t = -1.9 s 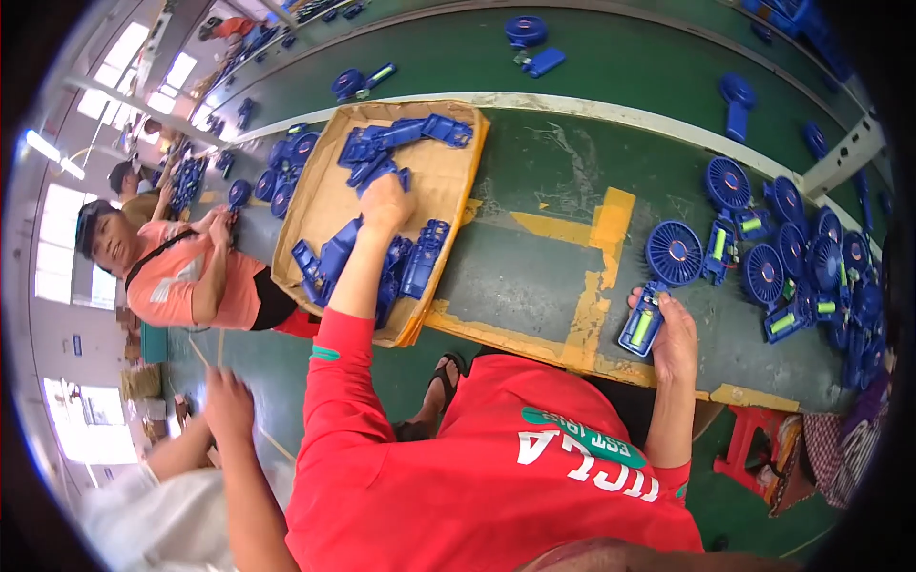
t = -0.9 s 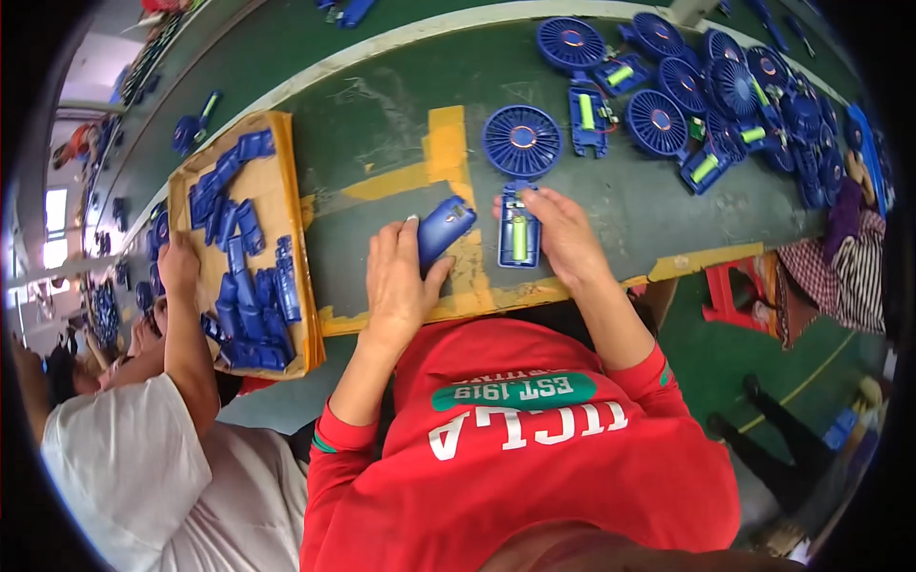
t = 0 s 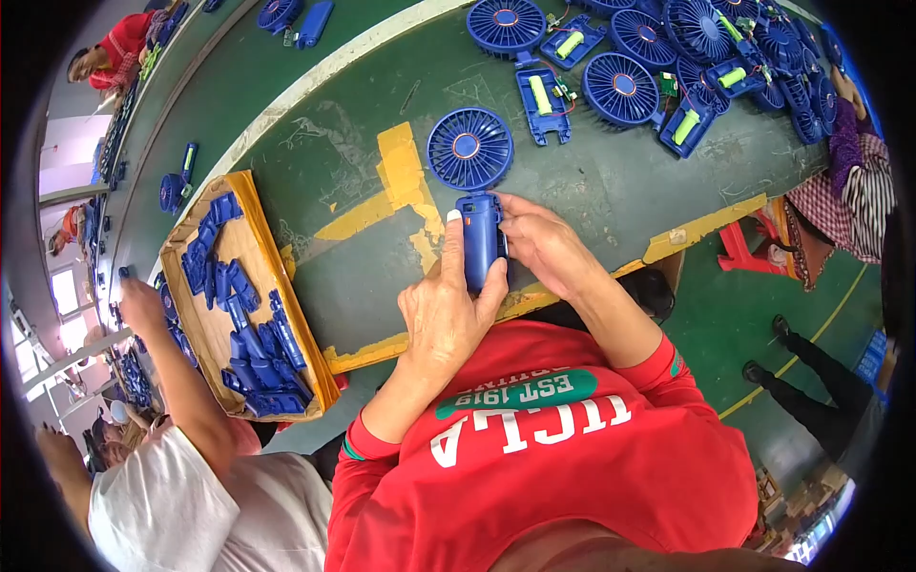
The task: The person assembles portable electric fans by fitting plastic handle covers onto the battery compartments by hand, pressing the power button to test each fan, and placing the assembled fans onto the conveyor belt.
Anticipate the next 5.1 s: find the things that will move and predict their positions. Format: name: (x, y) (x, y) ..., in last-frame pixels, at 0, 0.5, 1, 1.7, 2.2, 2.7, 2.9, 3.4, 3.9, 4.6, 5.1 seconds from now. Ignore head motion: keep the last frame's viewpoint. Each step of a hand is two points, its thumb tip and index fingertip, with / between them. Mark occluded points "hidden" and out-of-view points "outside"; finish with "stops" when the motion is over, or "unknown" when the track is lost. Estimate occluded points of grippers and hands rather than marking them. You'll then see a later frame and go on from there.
blue handheld fan: (474, 183) (470, 184) (467, 190) (466, 199) (478, 195) (494, 222) (494, 212) (307, 46) (254, 9) stops
blue plastic handle cover: (479, 240) (481, 240) (478, 246) (481, 253) (477, 253) (482, 278) (485, 270) (292, 83) (264, 26) stops
blue handheld fan: (178, 182) (178, 182) (178, 182) (178, 182) (178, 182) (178, 182) (178, 182) (178, 182) (178, 182) (238, 75) (396, 120)
left hand: (495, 269)/(446, 220) (499, 271)/(450, 223) (502, 272)/(453, 224) (512, 278)/(463, 225) (496, 254)/(493, 252) (506, 273)/(493, 257) (502, 266)/(504, 258) (322, 94)/(313, 91) (260, 52)/(236, 66) (200, 61)/(202, 62) (308, 107)/(332, 84)
right hand: (504, 221)/(476, 200) (503, 234)/(473, 204) (506, 230)/(476, 202) (486, 233)/(472, 204) (502, 224)/(482, 200) (504, 239)/(491, 206) (497, 232)/(491, 206) (492, 203)/(477, 187) (492, 191)/(481, 185) (476, 198)/(471, 176) (445, 255)/(438, 191)

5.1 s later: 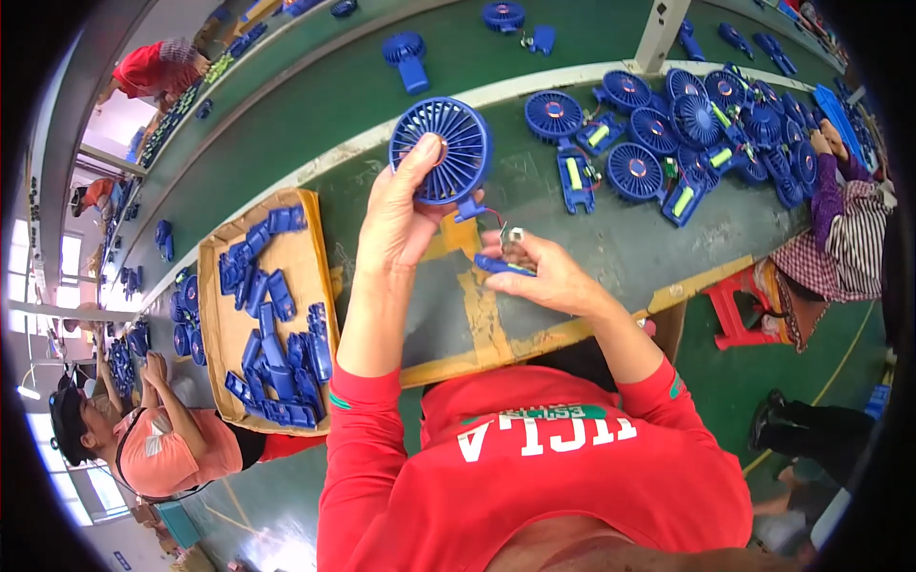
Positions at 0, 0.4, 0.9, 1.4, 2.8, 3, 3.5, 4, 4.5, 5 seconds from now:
blue handheld fan: (455, 183) (464, 230) (486, 263) (504, 266) (522, 255) stops
left hand: (430, 142)/(441, 133) (429, 190)/(441, 183) (449, 235)/(468, 217) (491, 232)/(489, 217) (508, 283)/(506, 279) (510, 282)/(506, 280) (512, 280)/(507, 278) (514, 284)/(517, 273) (512, 299)/(530, 271) (510, 304)/(529, 272)
right hand: (494, 289)/(490, 241) (536, 280)/(517, 277) (538, 265)/(521, 283) (513, 300)/(507, 299) (548, 261)/(523, 272) (545, 258)/(520, 273) (543, 263)/(523, 275) (541, 268)/(521, 275) (532, 289)/(517, 273) (528, 289)/(513, 275)

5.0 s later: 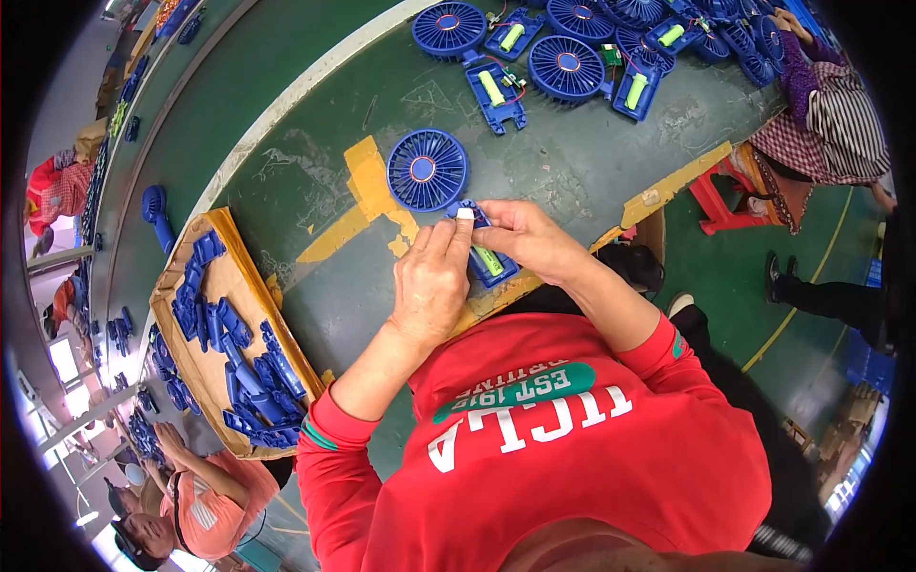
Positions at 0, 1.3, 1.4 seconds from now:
left hand: (453, 256)/(463, 214) (453, 234)/(461, 194) (449, 234)/(454, 195)
right hand: (469, 234)/(448, 222) (470, 206)/(455, 217) (470, 205)/(455, 217)

